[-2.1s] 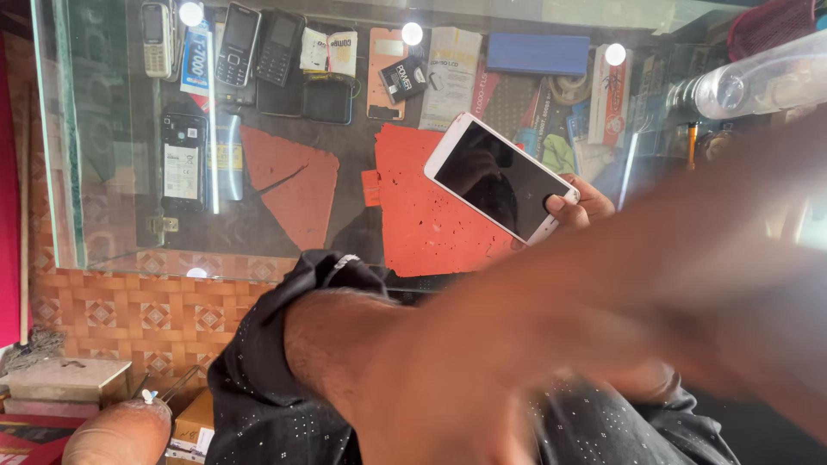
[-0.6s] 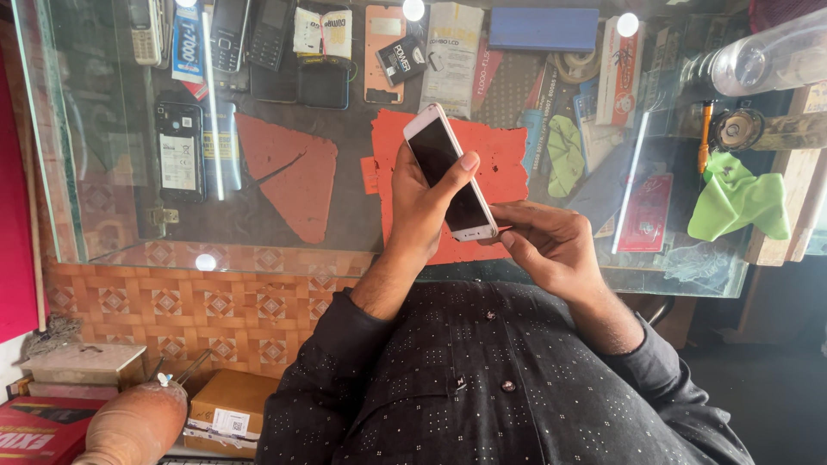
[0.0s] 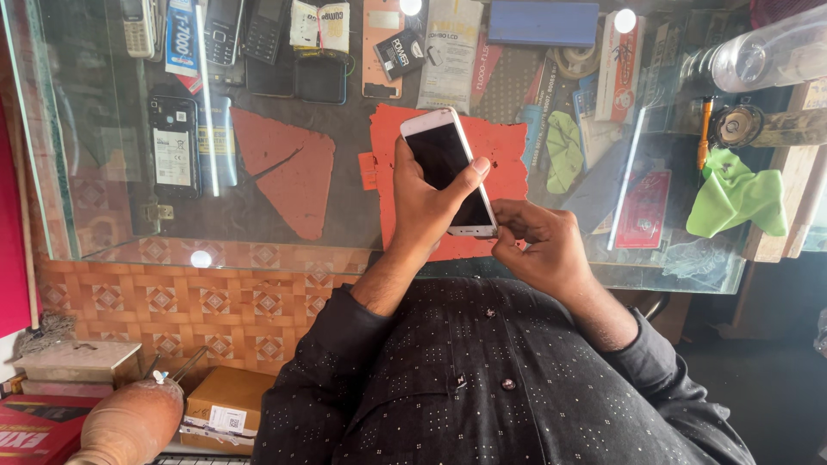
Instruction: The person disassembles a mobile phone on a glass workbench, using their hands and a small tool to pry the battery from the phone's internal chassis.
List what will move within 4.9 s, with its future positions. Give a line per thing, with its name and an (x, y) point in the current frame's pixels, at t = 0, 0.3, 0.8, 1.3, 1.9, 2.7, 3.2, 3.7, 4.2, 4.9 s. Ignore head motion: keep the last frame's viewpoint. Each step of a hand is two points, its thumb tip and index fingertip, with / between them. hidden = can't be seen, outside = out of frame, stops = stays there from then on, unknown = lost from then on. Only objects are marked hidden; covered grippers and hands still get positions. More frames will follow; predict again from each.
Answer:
white smartphone: (448, 173) (452, 178) (453, 179) (466, 190) (479, 199) (475, 164) (457, 137) (459, 137) (459, 139) (489, 178)
left hand: (481, 164)/(444, 133) (485, 170)/(450, 138) (488, 175)/(455, 139) (484, 169)/(462, 138) (518, 208)/(472, 137) (482, 214)/(456, 96) (473, 138)/(406, 90) (482, 139)/(414, 87) (484, 144)/(417, 84) (513, 205)/(478, 104)
right hand: (504, 233)/(492, 207) (500, 234)/(492, 213) (494, 226)/(489, 221) (499, 199)/(489, 179) (526, 172)/(513, 159) (516, 171)/(521, 149) (506, 193)/(497, 159) (507, 196)/(500, 163) (507, 197)/(499, 177) (533, 155)/(521, 148)

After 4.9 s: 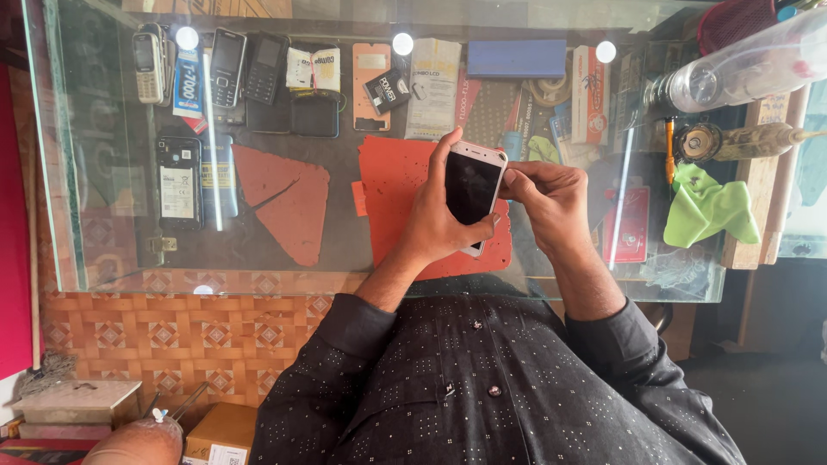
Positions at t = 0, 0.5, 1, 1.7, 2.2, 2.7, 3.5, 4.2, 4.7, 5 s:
white smartphone: (470, 195) (469, 198) (478, 194) (475, 194) (475, 192) (445, 183) (445, 172) (458, 187) (478, 202) (478, 206)
small SIM card tray: hidden hidden hidden (510, 171) (511, 178) (553, 160) stops
left hand: (494, 219)/(455, 128) (490, 219)/(452, 133) (494, 210)/(463, 132) (491, 220)/(462, 130) (487, 218)/(463, 128) (472, 191)/(428, 118) (464, 169)/(412, 123) (473, 191)/(433, 121) (505, 212)/(465, 134) (505, 217)/(471, 138)
right hand: (510, 172)/(499, 166) (506, 174)/(497, 169) (513, 170)/(510, 171) (510, 173)/(508, 178) (523, 178)/(523, 184) (568, 161)/(565, 172) (486, 227)/(477, 196) (487, 216)/(486, 203) (514, 174)/(506, 152) (519, 173)/(510, 166)

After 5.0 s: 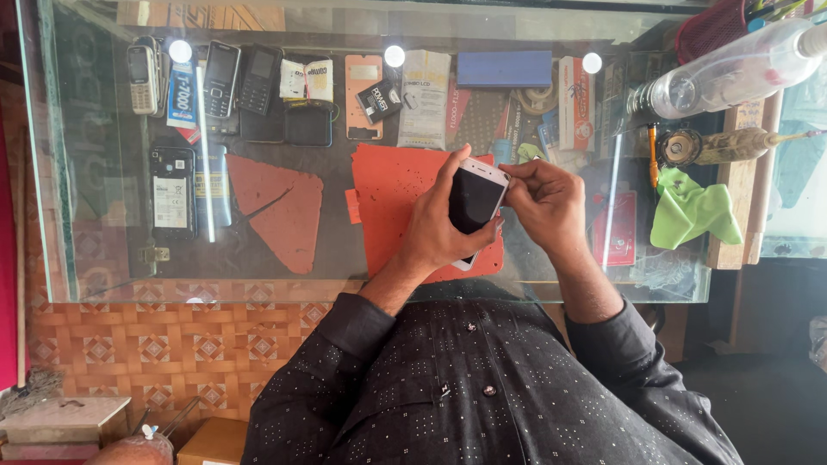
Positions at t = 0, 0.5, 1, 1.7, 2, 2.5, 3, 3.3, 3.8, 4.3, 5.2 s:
white smartphone: (472, 211) (472, 215) (474, 230) (433, 188) (434, 188) (429, 191) (429, 191) (426, 190) (429, 193) (432, 183) (462, 214)
rose gold phone back cover: hidden hidden hidden (441, 186) (441, 186) (439, 185) (441, 183) (442, 182) (446, 175) (493, 157) (495, 168)
left hand: (497, 221)/(464, 145) (497, 235)/(476, 152) (482, 254)/(496, 170) (421, 173)/(456, 158) (427, 177)/(456, 160) (416, 178)/(446, 138) (425, 176)/(451, 135) (420, 174)/(441, 131) (418, 172)/(444, 130) (396, 167)/(440, 147) (448, 185)/(451, 158)
right hand: (511, 179)/(502, 171) (517, 190)/(506, 184) (517, 215)/(501, 203) (449, 257)/(457, 193) (453, 251)/(454, 197) (448, 252)/(454, 198) (448, 252)/(454, 201) (458, 244)/(462, 191) (453, 239)/(473, 180) (529, 194)/(512, 177) (491, 214)/(487, 211)

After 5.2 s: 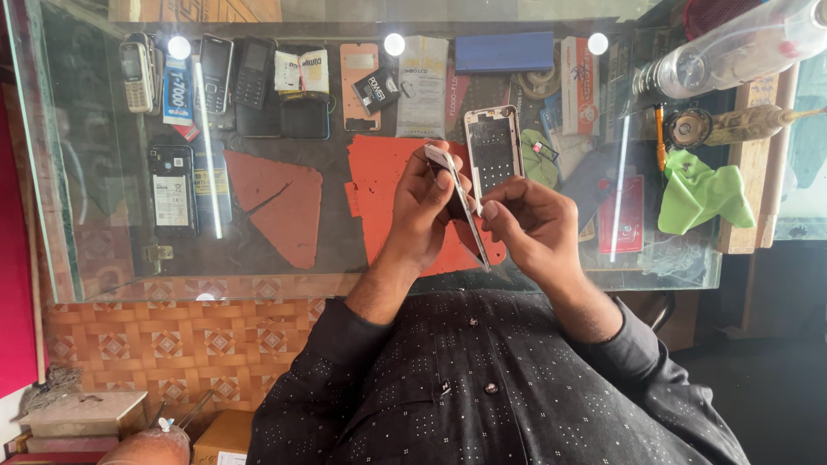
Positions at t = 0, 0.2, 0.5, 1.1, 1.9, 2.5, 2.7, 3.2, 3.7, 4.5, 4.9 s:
white smartphone: (460, 207) (462, 212) (462, 213) (460, 215) (435, 214) (449, 190) (452, 206) (453, 213) stops
left hand: (444, 177)/(447, 148) (454, 184)/(453, 164) (458, 186)/(453, 167) (440, 181)/(458, 165) (377, 163)/(475, 138) (452, 191)/(442, 147) (454, 187)/(439, 170) (461, 188)/(438, 182) stops
right hand: (489, 205)/(485, 203) (483, 206)/(482, 208) (483, 208)/(484, 214) (492, 211)/(488, 220) (492, 214)/(493, 213) (463, 215)/(473, 201) (472, 214)/(474, 208) (476, 205)/(477, 210) stops

